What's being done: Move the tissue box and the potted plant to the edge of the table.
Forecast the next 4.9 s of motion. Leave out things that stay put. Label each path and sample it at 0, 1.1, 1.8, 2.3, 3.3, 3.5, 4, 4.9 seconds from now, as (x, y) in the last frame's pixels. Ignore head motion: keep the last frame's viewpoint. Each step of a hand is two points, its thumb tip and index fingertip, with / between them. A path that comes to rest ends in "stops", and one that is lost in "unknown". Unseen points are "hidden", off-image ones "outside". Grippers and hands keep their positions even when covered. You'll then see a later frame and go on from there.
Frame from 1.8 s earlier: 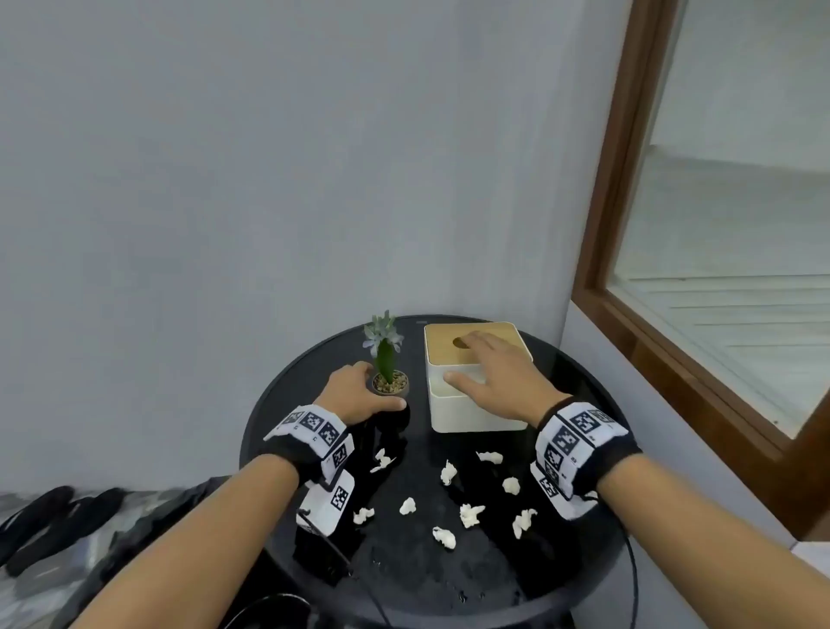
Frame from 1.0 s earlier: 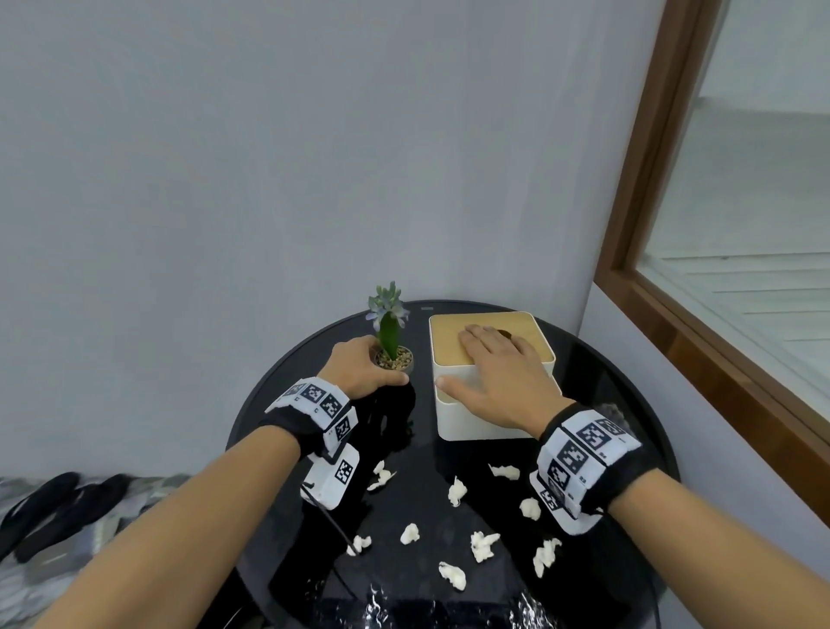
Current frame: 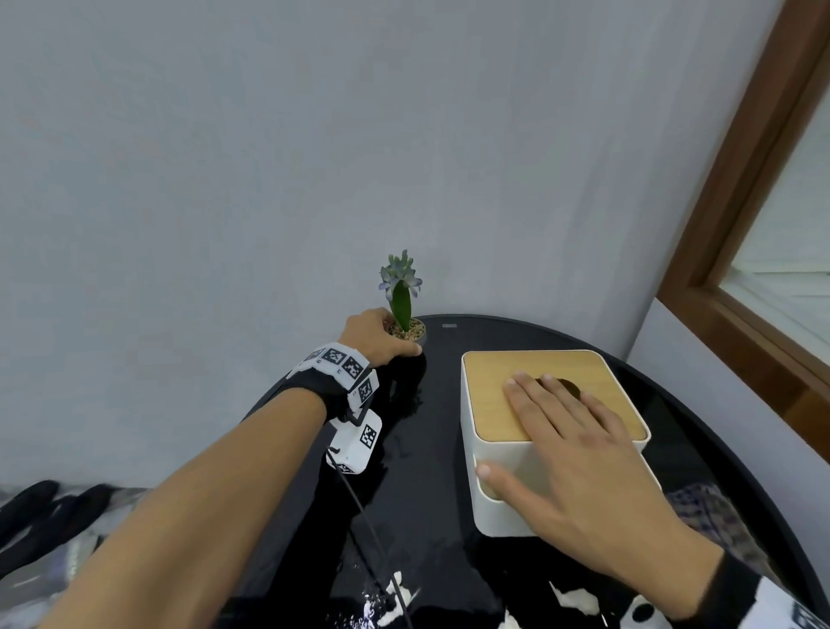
white tissue box with wooden lid: (551, 436) (551, 436) (545, 448) (541, 432) (509, 343) (508, 339) (506, 337) (511, 346)
left hand: (423, 350)/(401, 330) (408, 404)/(378, 367) (538, 512)/(493, 402) (520, 497)/(485, 405) (492, 378)/(474, 323) (489, 374)/(471, 320) (485, 373)/(467, 332) (486, 444)/(445, 379)
right hand: (488, 462)/(507, 387) (498, 468)/(511, 382) (576, 505)/(618, 396) (582, 517)/(613, 408) (536, 380)/(558, 325) (534, 376)/(555, 322) (532, 375)/(553, 321) (573, 448)/(584, 382)

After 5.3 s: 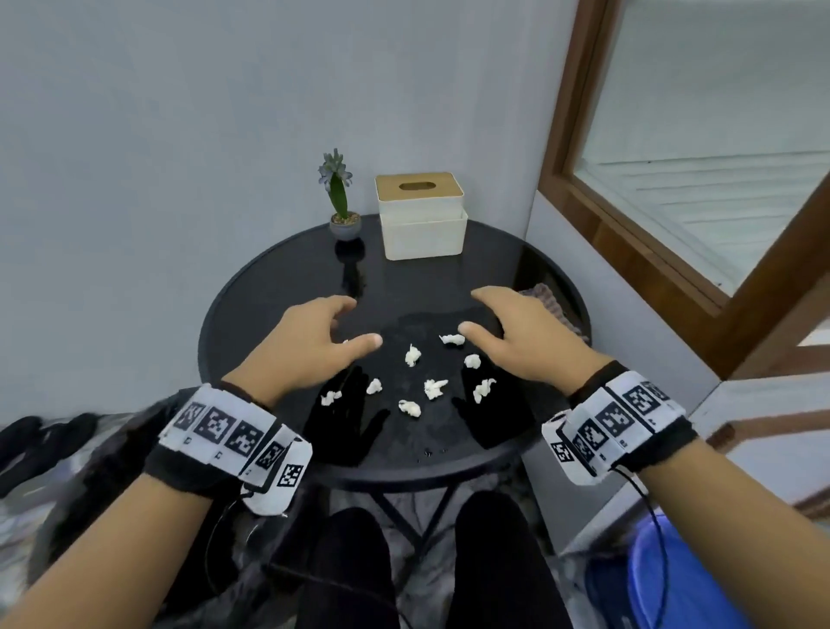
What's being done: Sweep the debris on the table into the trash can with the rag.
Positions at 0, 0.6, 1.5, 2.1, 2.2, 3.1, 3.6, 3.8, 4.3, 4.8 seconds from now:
gray checkered rag: (550, 305) (550, 305) (522, 305) (466, 337) (445, 341) (444, 360) (396, 343) (435, 305) (391, 323) (361, 367)
crumpled white paper scrap: (347, 350) (347, 350) (347, 350) (347, 350) (347, 350) (347, 350) (347, 350) (347, 350) (347, 350) (364, 385)
crumpled white paper scrap: (412, 355) (412, 355) (412, 355) (412, 355) (407, 355) (353, 365) (353, 365) (353, 365) (353, 365) (345, 393)
crumpled white paper scrap: (453, 338) (453, 338) (453, 338) (431, 344) (411, 348) (374, 350) (374, 350) (374, 350) (374, 350) (365, 384)
crumpled white paper scrap: (472, 361) (472, 361) (472, 361) (463, 363) (460, 364) (427, 376) (388, 384) stops
crumpled white paper scrap: (434, 388) (434, 388) (434, 388) (434, 388) (434, 388) (431, 392) (401, 394) stops
crumpled white paper scrap: (484, 389) (484, 389) (484, 389) (473, 397) (470, 398) (445, 405) (408, 411) stops
left hand: (379, 334)/(355, 296) (357, 425)/(334, 374) (341, 444)/(313, 401) stops
right hand: (464, 325)/(475, 289) (505, 348)/(509, 324) (514, 319)/(522, 296) (472, 349)/(468, 343) (449, 355)/(446, 345) (455, 376)/(449, 373) (424, 335)/(414, 362) (458, 288)/(452, 311) (403, 318)/(407, 332) (373, 356)/(366, 368)

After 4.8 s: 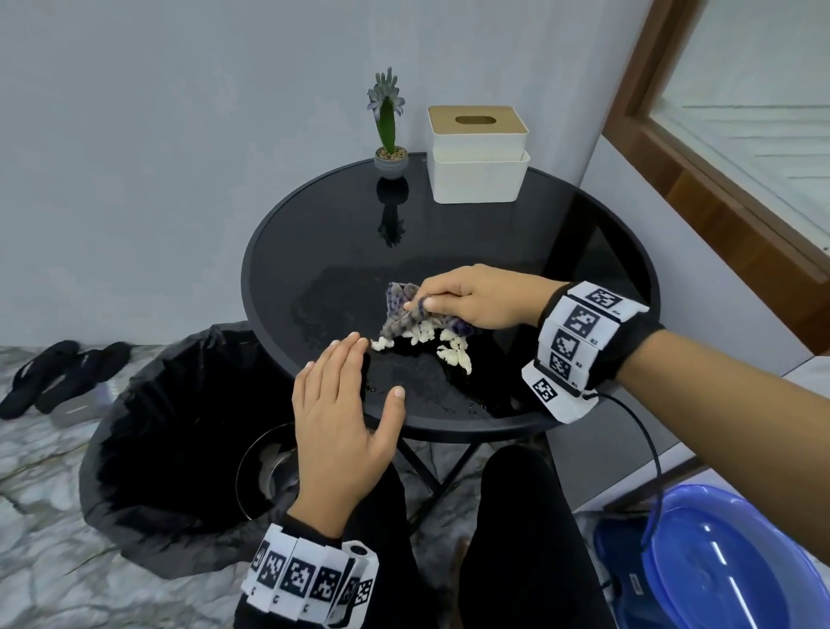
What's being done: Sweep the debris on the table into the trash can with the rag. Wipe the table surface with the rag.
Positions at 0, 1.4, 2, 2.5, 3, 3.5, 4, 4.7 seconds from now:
gray checkered rag: (415, 311) (451, 322) (374, 302) (338, 297) (275, 293) (209, 293) (260, 308) (286, 351)
crumpled white paper scrap: (410, 332) (412, 318) (337, 299) (301, 300) (250, 303) hidden hidden hidden
crumpled white paper scrap: (381, 344) (381, 344) (339, 326) (306, 324) (250, 322) hidden hidden hidden
crumpled white paper scrap: (419, 337) (408, 333) (338, 317) hidden hidden hidden hidden hidden
crumpled white paper scrap: (423, 332) (399, 336) (316, 321) hidden hidden hidden hidden hidden
crumpled white paper scrap: (428, 327) (414, 330) (334, 312) hidden hidden hidden hidden hidden
crumpled white paper scrap: (447, 336) (421, 339) (345, 328) hidden hidden hidden hidden hidden
crumpled white paper scrap: (458, 345) (426, 349) (346, 337) hidden hidden hidden hidden hidden
crumpled white paper scrap: (447, 355) (418, 346) (348, 343) (318, 340) (266, 332) hidden hidden hidden
crumpled white paper scrap: (464, 361) (431, 360) hidden hidden hidden hidden hidden hidden
left hand: (394, 387)/(365, 343) (356, 383)/(323, 338) (343, 386)/(310, 339) (270, 373)/(236, 335) (225, 383)/(199, 359) (207, 388)/(185, 370) (214, 394)/(190, 371) (231, 352)/(210, 320)
right hand: (426, 301)/(416, 313) (447, 340)/(455, 318) (364, 330)/(377, 304) (329, 323)/(344, 305) (268, 316)/(286, 298) (215, 304)/(220, 305) (262, 330)/(272, 313) (306, 369)/(291, 346)

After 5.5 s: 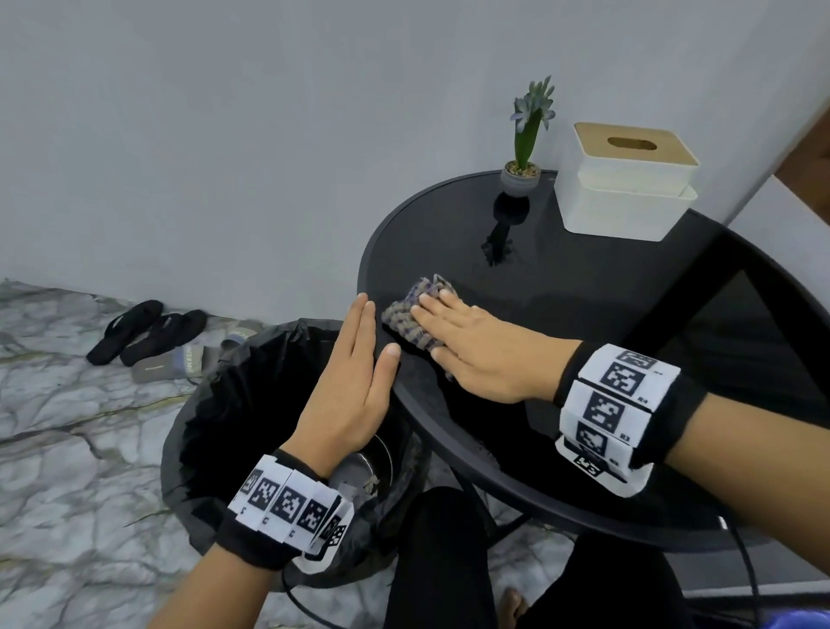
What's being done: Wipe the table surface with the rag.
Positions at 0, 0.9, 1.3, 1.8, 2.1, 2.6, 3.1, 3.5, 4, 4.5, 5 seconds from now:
gray checkered rag: (419, 314) (439, 354) (425, 379) (476, 325) (491, 344) (498, 307) (533, 306) (518, 377) (501, 413) (522, 402) (568, 396)
left hand: (395, 345)/(370, 298) (383, 349)/(371, 304) (380, 349)/(372, 304) (399, 349)/(380, 304) (443, 353)/(413, 299) (475, 365)/(449, 310) (477, 366)/(452, 313) (462, 361)/(446, 309) (462, 357)/(446, 312) (465, 361)/(446, 313) (471, 361)/(452, 314)
right hand: (437, 348)/(421, 305) (469, 389)/(436, 340) (457, 415)/(416, 367) (491, 361)/(476, 316) (505, 382)/(487, 331) (506, 343)/(497, 301) (534, 338)/(529, 299) (549, 415)/(516, 363) (526, 461)/(491, 403) (539, 455)/(512, 394) (590, 439)/(560, 387)

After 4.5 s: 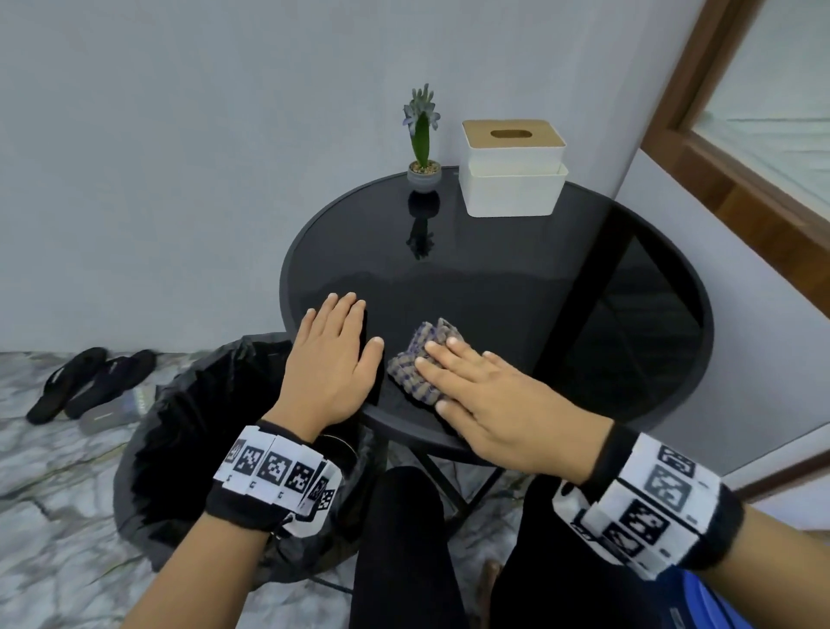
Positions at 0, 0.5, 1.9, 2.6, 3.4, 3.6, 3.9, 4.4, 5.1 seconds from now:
gray checkered rag: (423, 362) (464, 352) (512, 294) (530, 324) (546, 369) (583, 357) (588, 310) (547, 308) (563, 309)
left hand: (376, 338)/(361, 301) (381, 337)/(366, 301) (444, 345)/(426, 307) (443, 347)/(427, 309) (484, 352)/(461, 317) (488, 356)/(464, 320) (495, 358)/(467, 320) (522, 361)/(492, 322) (527, 367)/(500, 326)
right hand: (440, 403)/(416, 358) (484, 383)/(459, 346) (512, 318)/(510, 284) (523, 350)/(521, 313) (543, 404)/(528, 349) (587, 392)/(569, 340) (576, 330)/(578, 294) (547, 332)/(537, 294) (558, 334)/(551, 295)

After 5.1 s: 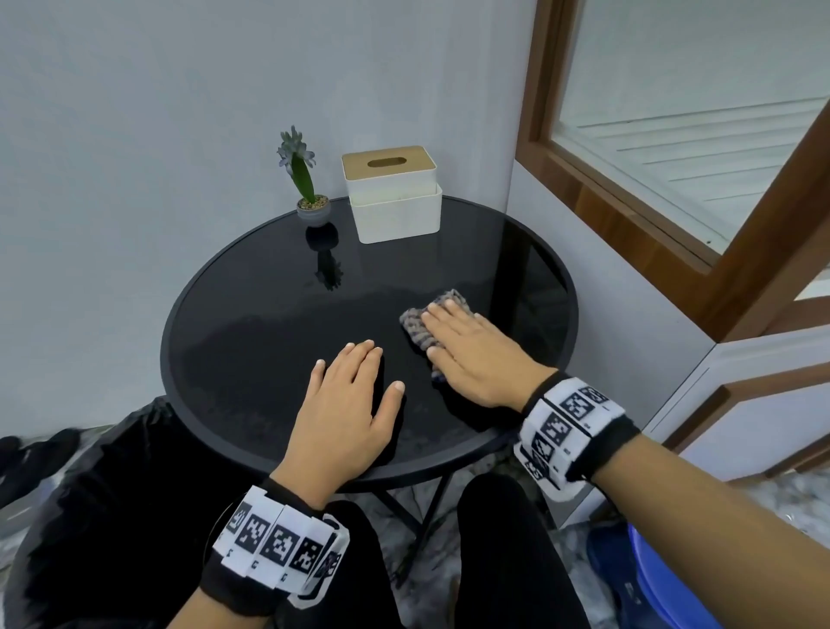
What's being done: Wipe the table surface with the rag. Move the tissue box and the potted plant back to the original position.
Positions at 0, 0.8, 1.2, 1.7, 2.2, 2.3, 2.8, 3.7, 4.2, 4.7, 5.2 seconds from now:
gray checkered rag: (432, 323) (443, 371) (495, 314) (496, 312) (509, 285) (499, 297) (513, 284) (504, 271) stops
left hand: (398, 386)/(381, 349) (397, 388)/(381, 351) (406, 387)/(390, 348) (449, 385)/(431, 345) (448, 383)/(424, 344) (447, 383)/(423, 342) (447, 382)/(422, 341) (413, 349)/(386, 303) (373, 292)/(344, 249) (371, 223)/(336, 199) (378, 213)/(360, 199)
right hand: (434, 347)/(427, 310) (456, 407)/(439, 357) (502, 337)/(492, 302) (506, 338)/(490, 302) (506, 307)/(501, 275) (503, 320)/(493, 285) (517, 305)/(508, 273) (472, 305)/(481, 265) (442, 274)/(458, 228) (428, 220)/(442, 188) (414, 212)/(426, 191)

